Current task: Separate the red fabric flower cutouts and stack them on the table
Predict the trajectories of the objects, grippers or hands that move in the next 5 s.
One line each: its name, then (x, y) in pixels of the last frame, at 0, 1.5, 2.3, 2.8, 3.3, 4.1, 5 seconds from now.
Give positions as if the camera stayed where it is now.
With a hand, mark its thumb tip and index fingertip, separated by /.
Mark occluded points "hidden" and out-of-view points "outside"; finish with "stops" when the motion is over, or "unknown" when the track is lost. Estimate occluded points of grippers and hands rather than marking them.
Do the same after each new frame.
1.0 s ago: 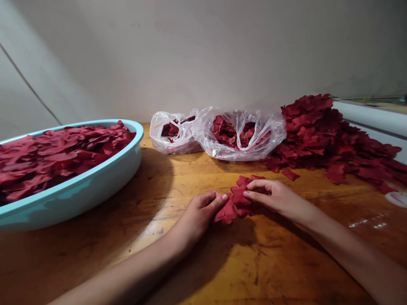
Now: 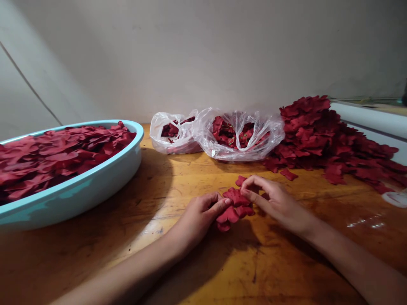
bunch of red fabric flower cutouts: (233, 203) (228, 200) (232, 200) (234, 197) (246, 194) outside (237, 205)
left hand: (234, 199)/(229, 217) (241, 207)/(224, 212) (241, 204)/(227, 211) (232, 193)/(235, 203) (242, 164)/(239, 160) (353, 241)/(332, 187) (244, 205)/(238, 221)
right hand: (240, 192)/(241, 195) (237, 197)/(243, 200) (240, 191)/(242, 194) (239, 193)/(239, 192) (243, 197)/(238, 187) outside (242, 204)/(241, 201)

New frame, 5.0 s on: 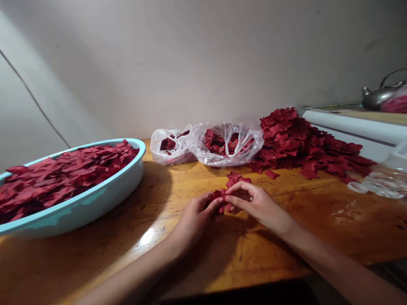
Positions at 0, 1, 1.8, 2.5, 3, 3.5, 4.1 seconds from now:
left hand: (227, 197)/(224, 211) (213, 193)/(215, 206) (219, 198)/(217, 206) (212, 194)/(212, 185) (219, 205)/(208, 207) (220, 202)/(222, 200) (220, 208)/(216, 191)
right hand: (225, 196)/(226, 196) (217, 197)/(221, 201) (219, 201)/(223, 197) (230, 189)/(230, 183) (223, 200)/(223, 193) (222, 199)/(223, 194) (226, 195)/(228, 190)

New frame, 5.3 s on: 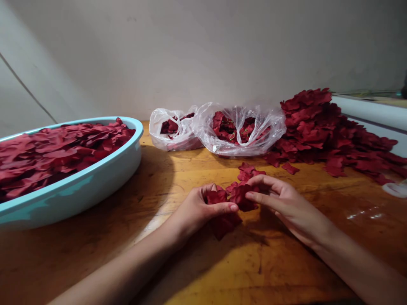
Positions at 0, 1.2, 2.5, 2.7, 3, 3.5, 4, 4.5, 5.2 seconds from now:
bunch of red fabric flower cutouts: (236, 197) (237, 201) (263, 172) (263, 176) (261, 177) (257, 180) (230, 196) (230, 195) (255, 176)
left hand: (243, 206)/(229, 203) (239, 202)/(236, 205) (225, 189)/(217, 195) (215, 186)/(213, 177) (229, 213)/(232, 210) (224, 193)/(215, 197) (228, 191)/(207, 183) (219, 186)/(206, 178) (241, 217)/(235, 182)
right hand: (246, 194)/(247, 187) (243, 199)/(242, 191) (270, 172)/(271, 164) (269, 173)/(271, 165) (267, 174)/(268, 167) (266, 175)/(267, 168) (246, 202)/(242, 203) (249, 202)/(241, 205) (269, 178)/(269, 169)

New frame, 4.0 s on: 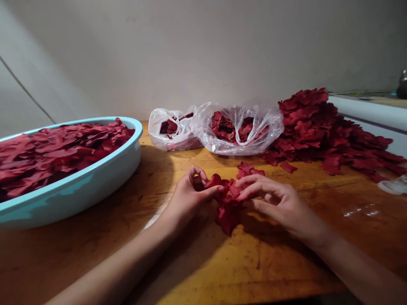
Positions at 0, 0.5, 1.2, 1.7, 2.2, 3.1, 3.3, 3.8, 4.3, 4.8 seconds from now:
bunch of red fabric flower cutouts: (229, 194) (229, 193) (253, 174) (240, 193) (239, 195) (238, 193) (236, 193) (234, 193) (233, 192) (234, 200)
left hand: (226, 189)/(206, 182) (218, 185)/(205, 177) (239, 215)/(234, 180) (237, 196)/(236, 204) (238, 197)/(223, 198) (228, 189)/(233, 192) (234, 196)/(230, 202) (228, 194)/(215, 197) (231, 188)/(222, 188) (236, 196)/(229, 209)
right hand: (244, 199)/(240, 200) (247, 200)/(239, 202) (266, 175)/(267, 167) (247, 188)/(245, 181) (247, 192)/(249, 190) (248, 188)/(252, 187) (246, 191)/(250, 190) (249, 191)/(254, 186) (250, 193)/(256, 187) (244, 202)/(247, 191)

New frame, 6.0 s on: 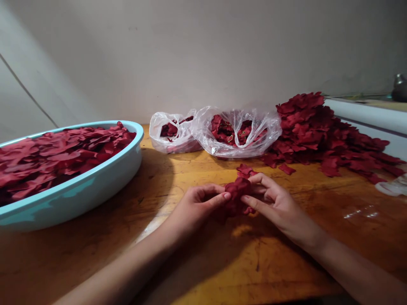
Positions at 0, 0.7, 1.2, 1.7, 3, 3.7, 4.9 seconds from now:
bunch of red fabric flower cutouts: (237, 194) (237, 189) (242, 189) (237, 188) (231, 198) (248, 178) (237, 195)
left hand: (233, 194)/(230, 196) (228, 191)/(211, 188) (242, 203)/(230, 211) (237, 198)/(231, 190) (235, 193)/(226, 187) (208, 176)/(214, 178) (235, 192)/(240, 200)
right hand: (241, 197)/(243, 189) (247, 187)/(247, 184) (246, 191)/(245, 185) (252, 189)/(246, 182) (240, 205)/(238, 203) (255, 180)/(251, 175) (237, 194)/(233, 188)

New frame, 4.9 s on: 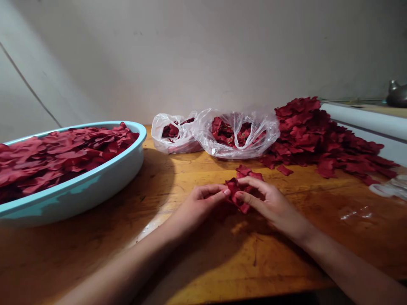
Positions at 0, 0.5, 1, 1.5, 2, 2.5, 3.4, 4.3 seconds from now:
left hand: (233, 190)/(238, 198) (246, 205)/(236, 191) (238, 196)/(234, 186) (232, 195)/(234, 189) (224, 183)/(221, 188) (237, 197)/(220, 205) (243, 191)/(234, 170) (233, 195)/(236, 192)
right hand: (235, 192)/(232, 186) (235, 192)/(243, 201) (235, 196)/(233, 193) (237, 198)/(247, 200) (237, 193)/(243, 184) (235, 199)/(241, 198) (227, 219)/(226, 219) (235, 195)/(235, 196)

